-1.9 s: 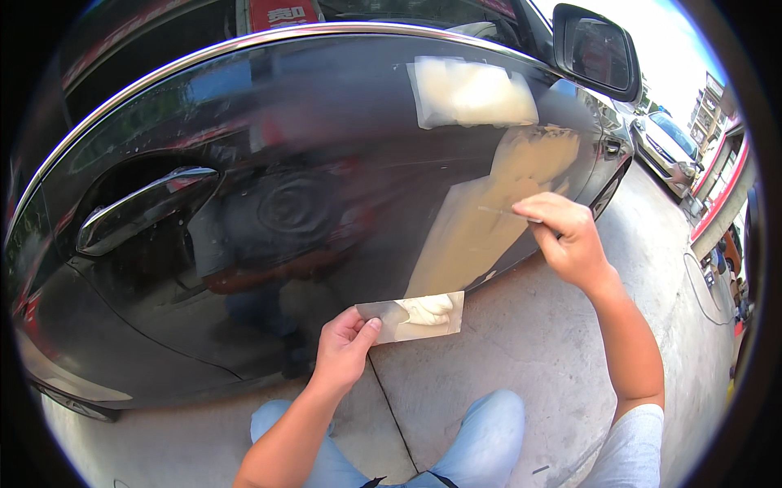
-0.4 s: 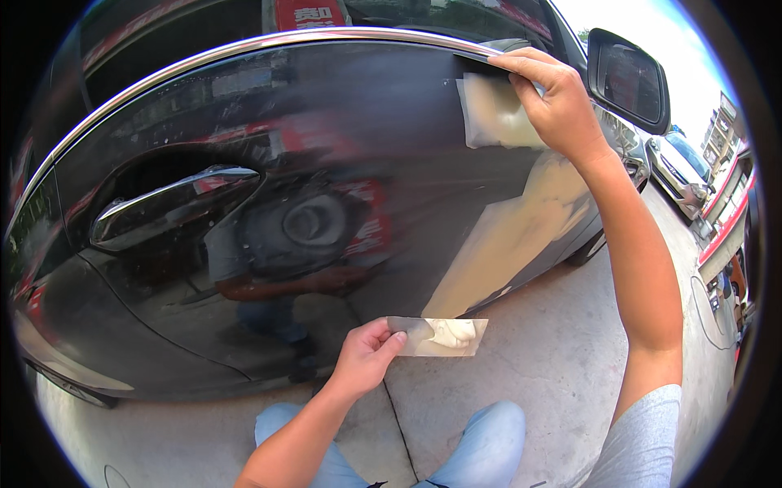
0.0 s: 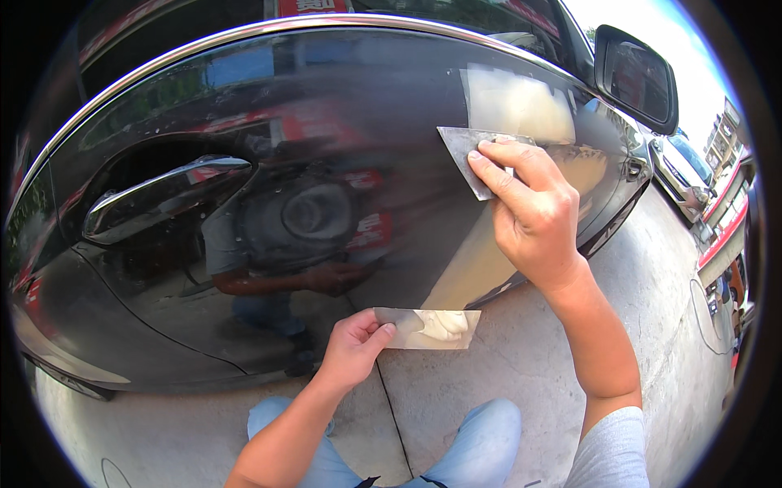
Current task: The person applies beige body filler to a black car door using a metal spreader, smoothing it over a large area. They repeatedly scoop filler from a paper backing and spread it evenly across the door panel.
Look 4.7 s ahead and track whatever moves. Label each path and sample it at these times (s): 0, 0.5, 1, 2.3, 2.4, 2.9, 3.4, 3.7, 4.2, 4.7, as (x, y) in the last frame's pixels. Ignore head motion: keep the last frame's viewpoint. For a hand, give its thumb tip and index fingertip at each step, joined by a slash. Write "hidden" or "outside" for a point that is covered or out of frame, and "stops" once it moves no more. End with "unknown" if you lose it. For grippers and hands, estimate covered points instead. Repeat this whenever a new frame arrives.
flat rectangular filler palette: (425, 328) (425, 327) (424, 335) (429, 333) (430, 334) (427, 340) (398, 352) (373, 378) (371, 372) (376, 372)
dark metal spreader: (481, 156) (506, 298) (536, 84) (492, 346) (474, 344) (457, 350) (511, 308) (540, 194) (551, 163) (536, 200)
left hand: (393, 326)/(401, 321) (389, 322)/(397, 316) (390, 331)/(397, 326) (404, 338)/(413, 331) (407, 342)/(416, 335) (410, 349)/(420, 343) (364, 362)/(373, 352) (340, 385)/(349, 379) stops
right hand: (502, 184)/(480, 157) (541, 299)/(518, 294) (555, 99)/(537, 82) (494, 360)/(483, 352) (476, 363)/(463, 353) (462, 369)/(453, 356) (521, 310)/(519, 290) (546, 212)/(539, 192) (557, 185)/(551, 162) (546, 221)/(535, 200)

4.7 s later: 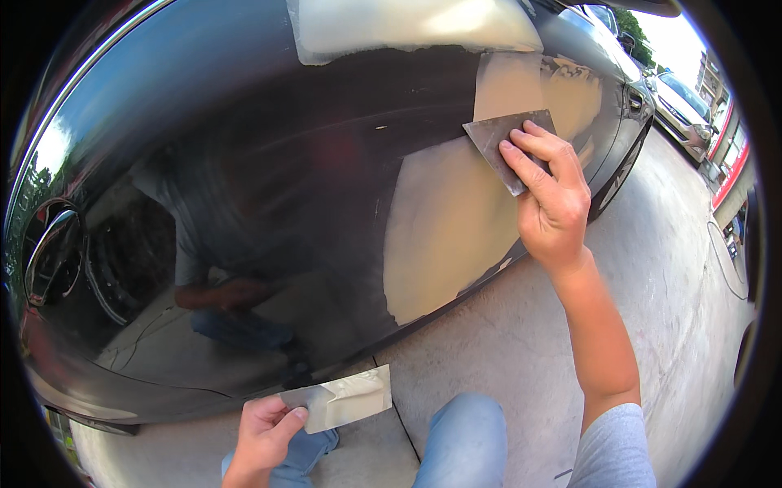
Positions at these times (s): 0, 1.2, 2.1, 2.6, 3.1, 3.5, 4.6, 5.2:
flat rectangular filler palette: (340, 398) (345, 403) (344, 402) (333, 412) (314, 429) (290, 429) (370, 394) (432, 370)
dark metal spreader: (511, 145) (535, 133) (529, 83) (511, 167) (487, 238) (469, 274) (470, 325) (490, 356)
left hand: (302, 410)/(310, 404) (310, 411)/(319, 404) (307, 411)/(314, 407) (290, 426)/(303, 412) (279, 437)/(281, 435) (252, 437)/(254, 425) (331, 397)/(339, 389) (396, 362)/(402, 355)
right hand: (532, 175)/(507, 146) (548, 164)/(532, 132) (558, 115)/(530, 82) (530, 191)/(506, 166) (493, 256)/(474, 239) (467, 286)/(455, 280) (474, 337)/(472, 327) (496, 365)/(477, 355)

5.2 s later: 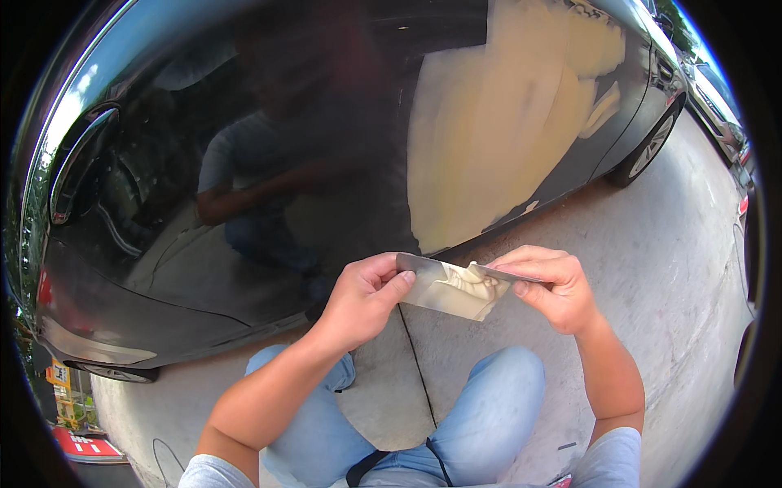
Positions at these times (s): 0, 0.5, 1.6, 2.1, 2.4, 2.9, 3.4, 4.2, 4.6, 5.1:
flat rectangular filler palette: (451, 288) (414, 253) (318, 307) (298, 339) (300, 344) (293, 348) (297, 342) (431, 306) (388, 282) (348, 310)
dark metal spreader: (510, 276) (456, 262) (453, 57) (452, 179) (447, 216) (441, 245) (437, 260) (509, 236) (473, 224) (441, 75)
left hand: (414, 275)/(422, 270) (390, 272)/(406, 256) (256, 321)/(268, 306) (241, 348)/(249, 329) (243, 350)/(252, 329) (241, 350)/(250, 333) (245, 346)/(255, 331) (386, 287)/(399, 285) (340, 277)/(354, 267) (292, 308)/(301, 300)
right hand: (516, 287)/(497, 272) (472, 290)/(447, 272) (485, 81)/(443, 57) (464, 192)/(437, 180) (441, 228)/(426, 222) (435, 257)/(424, 252) (434, 273)/(423, 267) (535, 250)/(526, 217) (500, 240)/(474, 221) (470, 101)/(432, 78)

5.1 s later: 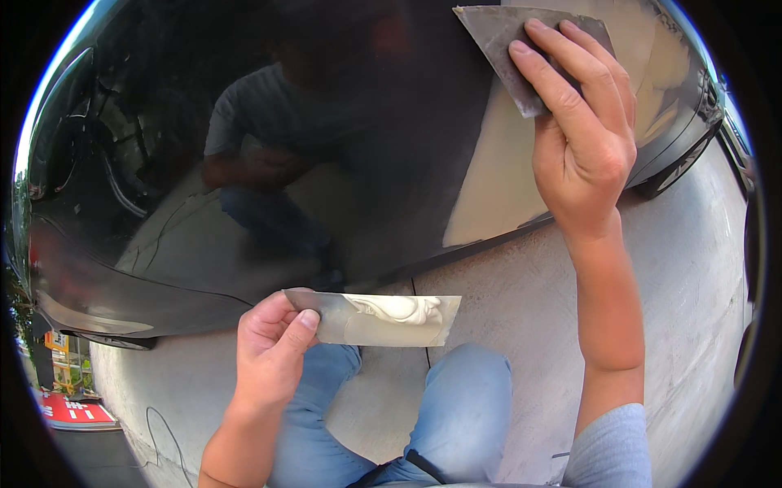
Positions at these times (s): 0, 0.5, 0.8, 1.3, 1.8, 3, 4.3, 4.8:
flat rectangular filler palette: (376, 318) (323, 338) (323, 339) (427, 332) (432, 307) (351, 337) (445, 325) (370, 342)
dark metal spreader: (533, 50) (474, 233) (462, 257) (537, 254) (539, 271) (517, 220) (675, 66) (601, 157)
left hand: (309, 313)/(320, 302) (266, 339)/(268, 318) (269, 335)/(273, 328) (377, 320)/(392, 315) (375, 293)/(393, 282) (300, 326)/(303, 321) (394, 315)/(407, 308) (321, 334)/(325, 329)
right hand: (561, 90)/(525, 51) (464, 246)/(454, 241) (455, 268)/(446, 263) (561, 268)/(558, 242) (563, 281)/(550, 261) (511, 236)/(503, 228) (691, 99)/(685, 70) (605, 183)/(596, 158)

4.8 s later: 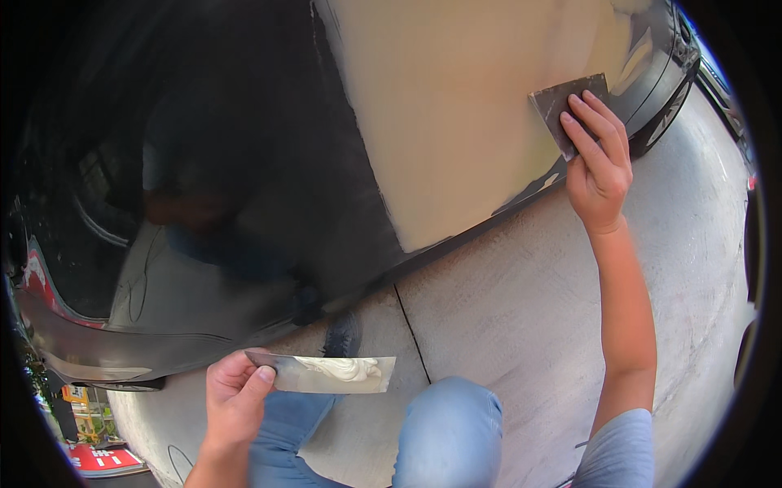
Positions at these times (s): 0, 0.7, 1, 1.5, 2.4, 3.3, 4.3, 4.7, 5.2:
flat rectangular filler palette: (324, 373) (342, 371) (451, 345) (487, 319) (475, 330) (460, 322) (463, 321) (441, 338) (436, 321)
dark metal spreader: (571, 110) (503, 239) (570, 246) (589, 292) (572, 330) (572, 270) (522, 307) (553, 287) (553, 308)
left hand: (268, 370)/(274, 364) (284, 364)/(294, 356) (392, 329)/(412, 317) (417, 296)/(443, 276) (386, 306)/(410, 287) (394, 305)/(413, 295) (437, 348)/(456, 307) (431, 356)/(446, 328) (371, 321)/(385, 309)
right hand: (583, 141)/(564, 112) (515, 251)/(506, 239) (600, 256)/(591, 236) (604, 302)/(588, 287) (582, 351)/(561, 333) (594, 251)/(583, 233) (544, 293)/(535, 279) (591, 272)/(585, 250) (569, 311)/(560, 303)

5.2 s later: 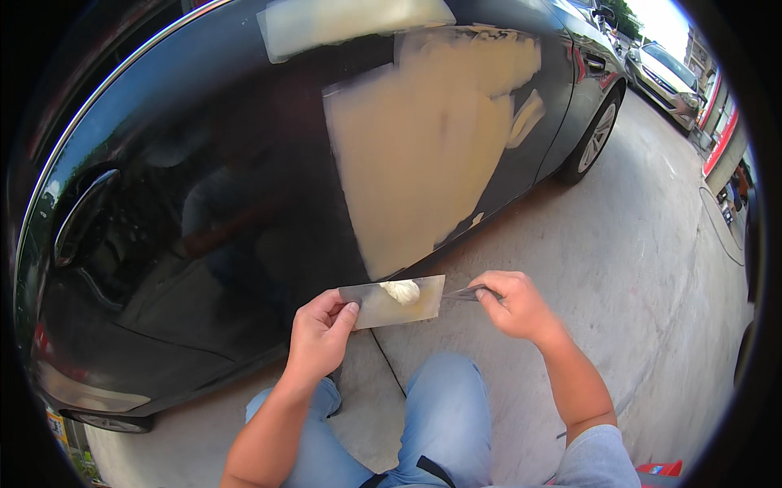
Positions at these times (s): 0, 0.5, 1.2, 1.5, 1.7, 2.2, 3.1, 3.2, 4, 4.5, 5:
flat rectangular filler palette: (392, 301) (380, 302) (493, 265) (505, 265) (480, 303) (454, 300) (456, 288) (460, 289) (470, 269) stops
dark metal spreader: (470, 293) (442, 296) (520, 280) (553, 302) (560, 233) (503, 55) (495, 58) (497, 47) (498, 45) (500, 61) (500, 48)
left hand: (354, 303)/(361, 298) (355, 319)/(369, 307) (478, 271)/(490, 266) (484, 271)/(492, 267) (458, 308)/(464, 307) (434, 315)/(439, 315) (434, 311)/(440, 313) (435, 313)/(441, 316) (445, 290)/(452, 284) stops
right hand: (481, 292)/(475, 289) (451, 314)/(436, 307) (533, 303)/(518, 287) (559, 298)/(555, 285) (569, 231)/(565, 218) (511, 71)/(496, 52) (501, 72)/(488, 53) (507, 70)/(495, 51) (508, 67)/(491, 47) (514, 78)/(497, 58) (519, 68)/(502, 46)

